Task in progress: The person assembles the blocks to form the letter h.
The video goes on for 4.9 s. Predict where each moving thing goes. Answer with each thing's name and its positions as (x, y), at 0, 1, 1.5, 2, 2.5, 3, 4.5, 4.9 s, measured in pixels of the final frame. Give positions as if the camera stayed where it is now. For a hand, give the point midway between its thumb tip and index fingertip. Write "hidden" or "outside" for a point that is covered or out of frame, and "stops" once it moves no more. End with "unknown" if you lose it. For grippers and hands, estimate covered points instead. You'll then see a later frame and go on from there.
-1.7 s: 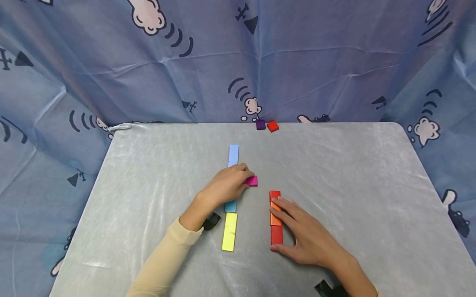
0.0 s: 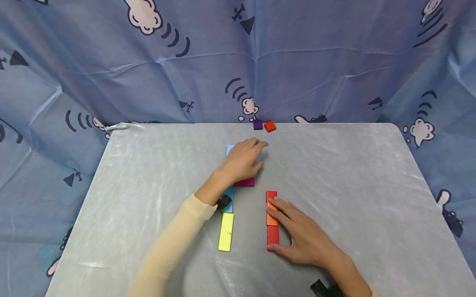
purple square block: (258, 125) hidden hidden hidden (260, 131) (258, 140) (266, 172) (266, 174)
left hand: (273, 153) (271, 133) (271, 130) (269, 131) (267, 134) (268, 140) (279, 171) (276, 175)

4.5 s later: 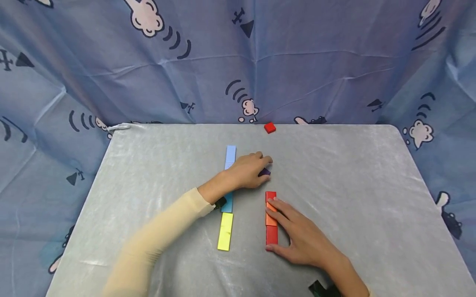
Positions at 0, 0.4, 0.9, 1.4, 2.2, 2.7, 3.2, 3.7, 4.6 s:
purple square block: (265, 172) (265, 175) (263, 177) (260, 180) stops
left hand: (278, 172) (276, 176) (273, 179) (271, 181) (269, 182) (269, 183) (269, 183) (270, 182) (276, 158)

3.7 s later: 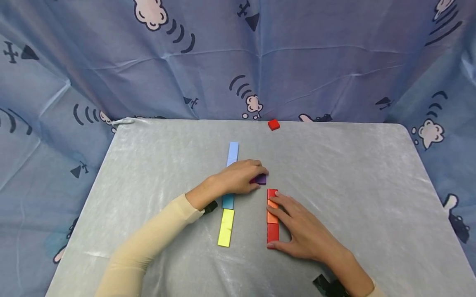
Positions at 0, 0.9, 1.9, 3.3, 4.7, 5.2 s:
red square block: (274, 125) (274, 125) (274, 125) (275, 122) (273, 147) (274, 154)
left hand: (272, 180) (279, 156) (287, 133) (285, 133) (280, 149) (283, 157)

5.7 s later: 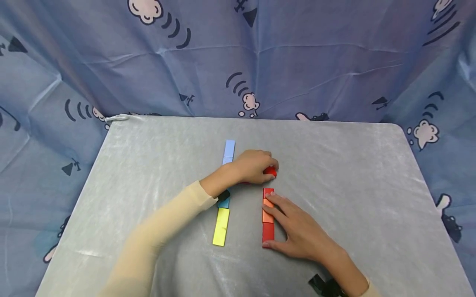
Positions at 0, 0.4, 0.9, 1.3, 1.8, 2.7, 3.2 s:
red square block: (271, 172) (270, 177) (270, 179) stops
left hand: (283, 173) (281, 178) (276, 178) (276, 179) (277, 180) (251, 194) (244, 201)

